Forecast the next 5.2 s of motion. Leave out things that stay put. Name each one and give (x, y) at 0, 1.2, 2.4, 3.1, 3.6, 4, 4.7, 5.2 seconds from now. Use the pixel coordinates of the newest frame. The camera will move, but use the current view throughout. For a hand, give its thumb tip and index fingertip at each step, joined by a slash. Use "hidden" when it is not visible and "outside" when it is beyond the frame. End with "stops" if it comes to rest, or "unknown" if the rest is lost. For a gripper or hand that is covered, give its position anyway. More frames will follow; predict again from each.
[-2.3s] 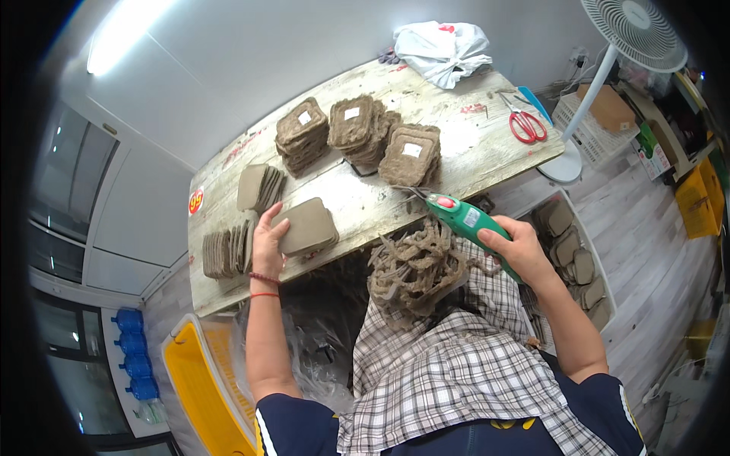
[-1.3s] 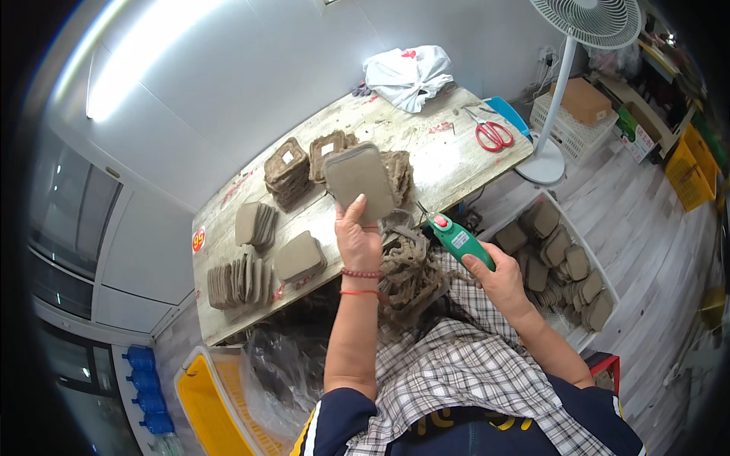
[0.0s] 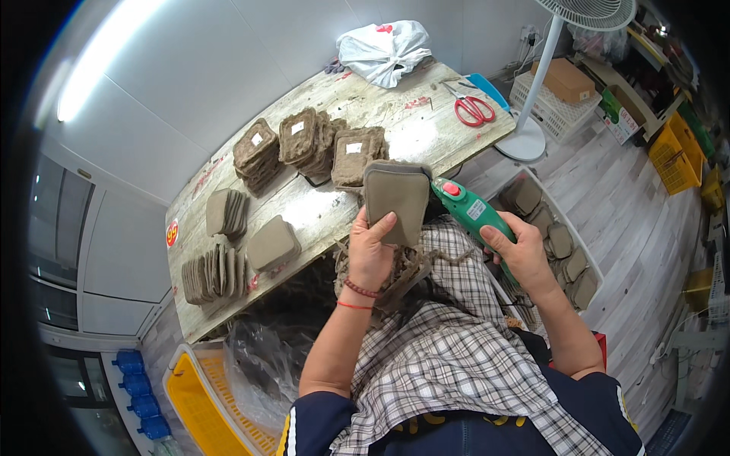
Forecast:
green electric scissors: (474, 212) (446, 243) (439, 237) (407, 226) (429, 230) (412, 213) (396, 234) (432, 205)
brown fur-backed fabric pad: (397, 202) (361, 249) (344, 245) (368, 251) (338, 242) (288, 236) (313, 223) (263, 241)
left hand: (393, 214)/(389, 196) (356, 235)/(351, 228) (340, 230)/(334, 223) (364, 235)/(360, 226) (334, 228)/(329, 219) (280, 224)/(280, 218) (293, 224)/(292, 219) (249, 237)/(244, 234)
right hand: (482, 230)/(481, 222) (458, 254)/(457, 251) (451, 252)/(451, 236) (418, 239)/(421, 229) (441, 244)/(442, 230) (417, 229)/(421, 223) (405, 252)/(411, 239) (438, 221)/(441, 217)

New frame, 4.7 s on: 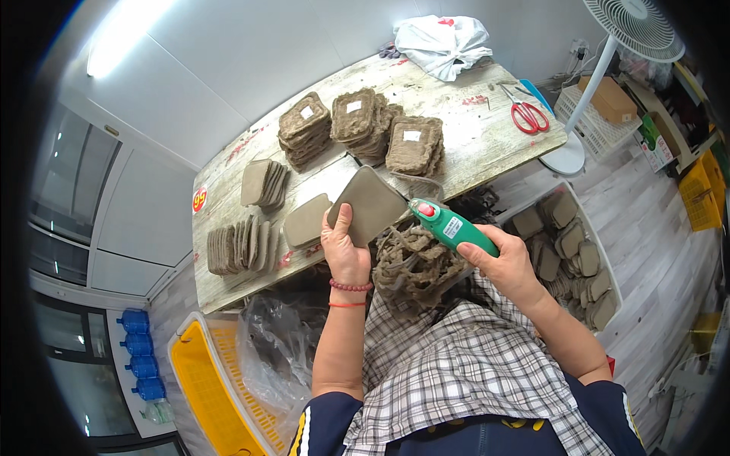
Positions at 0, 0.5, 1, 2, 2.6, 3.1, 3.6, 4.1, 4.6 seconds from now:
green electric scissors: (453, 229) (490, 205) (510, 223) (494, 216) (500, 220) (514, 204) (523, 234) (506, 230) (503, 245)
brown fur-backed fabric pad: (367, 206) (303, 218) stops
brown fur-backed fabric pad: (412, 144) (412, 144) (411, 137) (387, 149) (424, 166) (452, 190) (442, 206) (450, 233) (419, 233)
left hand: (343, 205)/(341, 199) (287, 212)/(282, 209) (425, 162)/(405, 141) (393, 161)/(379, 148) (426, 178)/(423, 164) (456, 206)/(452, 189) (432, 219)/(433, 196) (443, 240)/(446, 216) (411, 221)/(407, 211)
right hand: (461, 249)/(464, 236) (496, 222)/(495, 219) (515, 237)/(513, 236) (499, 234)/(500, 226) (503, 239)/(504, 227) (518, 225)/(517, 217) (530, 255)/(531, 233) (514, 249)/(514, 237) (514, 259)/(510, 254)

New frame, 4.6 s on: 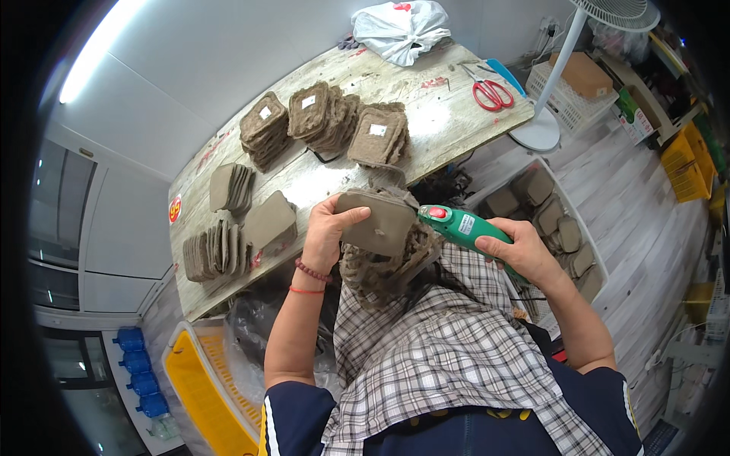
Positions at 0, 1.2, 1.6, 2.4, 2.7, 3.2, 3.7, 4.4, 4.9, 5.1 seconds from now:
green electric scissors: (465, 227) (459, 231) (444, 224) (435, 227) (429, 223) (465, 195) (485, 211) (457, 205) (463, 195) (469, 187)
brown fur-backed fabric pad: (376, 222) (372, 231) (387, 238) (338, 204) (345, 208) (259, 216) stops
brown fur-backed fabric pad: (376, 136) (376, 136) (376, 136) (376, 136) (376, 136) (376, 136) (378, 131) (362, 148) (393, 163) (406, 174)
left hand: (368, 211)/(364, 201) (364, 215)/(364, 206) (381, 223)/(382, 215) (322, 208)/(317, 198) (331, 210)/(324, 201) (249, 211)/(241, 206) (382, 156)/(370, 131) (365, 155)/(359, 147) (399, 172)/(394, 160) (410, 185)/(406, 169)
right hand: (477, 242)/(475, 236) (471, 248)/(471, 236) (455, 241)/(456, 228) (443, 247)/(444, 234) (437, 243)/(439, 229) (473, 211)/(470, 207) (489, 226)/(488, 224) (460, 223)/(464, 215) (466, 216)/(470, 207) (472, 206)/(474, 200)

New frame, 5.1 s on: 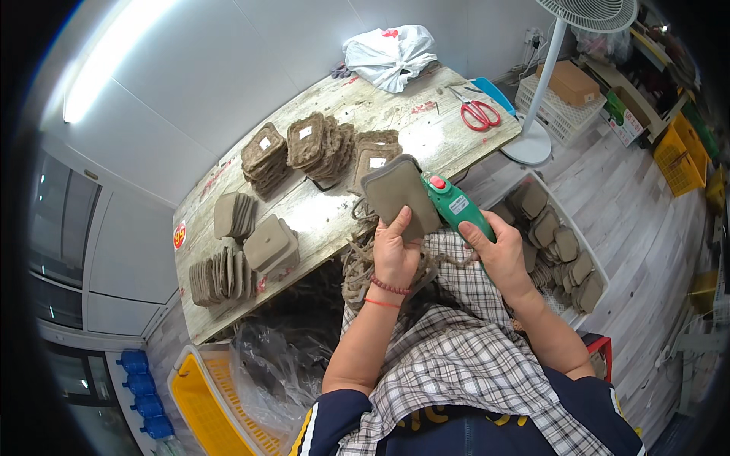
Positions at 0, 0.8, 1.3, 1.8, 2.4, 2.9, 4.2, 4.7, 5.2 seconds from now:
green electric scissors: (459, 207) (465, 237) (461, 239) (453, 249) (424, 246) (462, 239) (456, 228) (463, 213) (477, 233)
brown fur-backed fabric pad: (400, 198) (399, 233) (382, 249) (374, 254) (381, 276) (270, 240) stops
brown fur-backed fabric pad: (376, 161) (376, 161) (376, 161) (376, 161) (376, 161) (376, 161) (374, 180) (402, 200) (399, 225)
left hand: (404, 209)/(400, 194) (396, 242)/(398, 225) (373, 247)/(373, 229) (369, 243)/(368, 234) (386, 266)/(389, 252) (273, 217)/(259, 202) (379, 189)/(372, 177) (408, 211)/(405, 196) (392, 234)/(395, 216)
right hand: (462, 226)/(465, 219) (471, 254)/(478, 234) (472, 252)/(471, 246) (465, 260)/(466, 257) (433, 256)/(432, 252) (471, 249)/(468, 252) (459, 246)/(465, 235) (466, 232)/(468, 224) (485, 251)/(489, 229)

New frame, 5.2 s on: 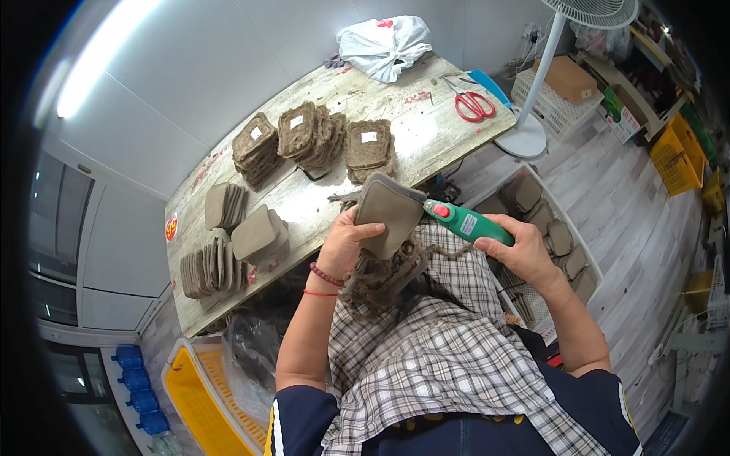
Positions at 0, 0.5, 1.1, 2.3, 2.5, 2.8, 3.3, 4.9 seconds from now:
green electric scissors: (470, 225) (449, 224) (449, 239) (455, 229) (458, 232) (468, 235) (450, 208) (473, 223)
brown fur-backed fabric pad: (389, 215) (395, 237) (367, 240) (251, 228) stops
brown fur-backed fabric pad: (368, 144) (368, 144) (368, 144) (368, 144) (368, 144) (365, 137) (346, 148) (392, 202)
left hand: (383, 225)/(385, 207) (391, 246)/(395, 227) (359, 228)/(358, 220) (243, 222)/(224, 213) (341, 166)/(335, 161) (378, 156)/(362, 150) (356, 165)/(344, 152) (385, 216)/(384, 189)
right hand: (477, 243)/(482, 221) (458, 241)/(460, 228) (461, 252)/(460, 247) (463, 240)/(461, 244) (465, 242)/(465, 247) (474, 247)/(474, 249) (454, 227)/(460, 218) (481, 241)/(486, 220)

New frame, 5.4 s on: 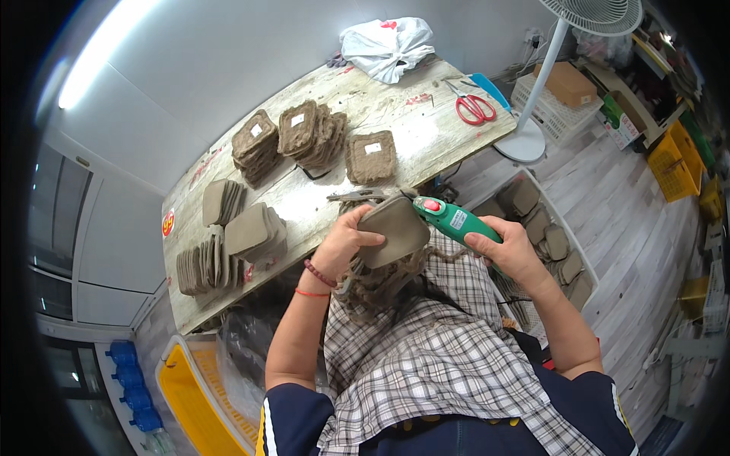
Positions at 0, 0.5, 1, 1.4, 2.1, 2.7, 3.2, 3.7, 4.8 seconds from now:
green electric scissors: (459, 221) (450, 238) (414, 230) (444, 223) (468, 232) (464, 230) (445, 220) (451, 210) (466, 223)
brown fur-backed fabric pad: (392, 230) (372, 236) (373, 261) (239, 231) (244, 228) stops
brown fur-backed fabric pad: (372, 155) (372, 155) (372, 155) (372, 155) (368, 146) (359, 142) (356, 158) (385, 168) (398, 212)
left hand: (383, 237)/(385, 214) (369, 223)/(368, 213) (373, 244)/(375, 224) (228, 222)/(220, 215) (383, 161)/(367, 156) (359, 165)/(356, 154) (354, 169)/(355, 158) (385, 181)/(389, 171) (392, 221)/(391, 201)
right hand: (467, 237)/(466, 230) (461, 252)/(460, 245) (425, 239)/(424, 237) (456, 234)/(453, 237) (477, 243)/(473, 246) (468, 243)/(466, 242) (446, 238)/(455, 227) (453, 230)/(461, 219) (472, 242)/(477, 225)

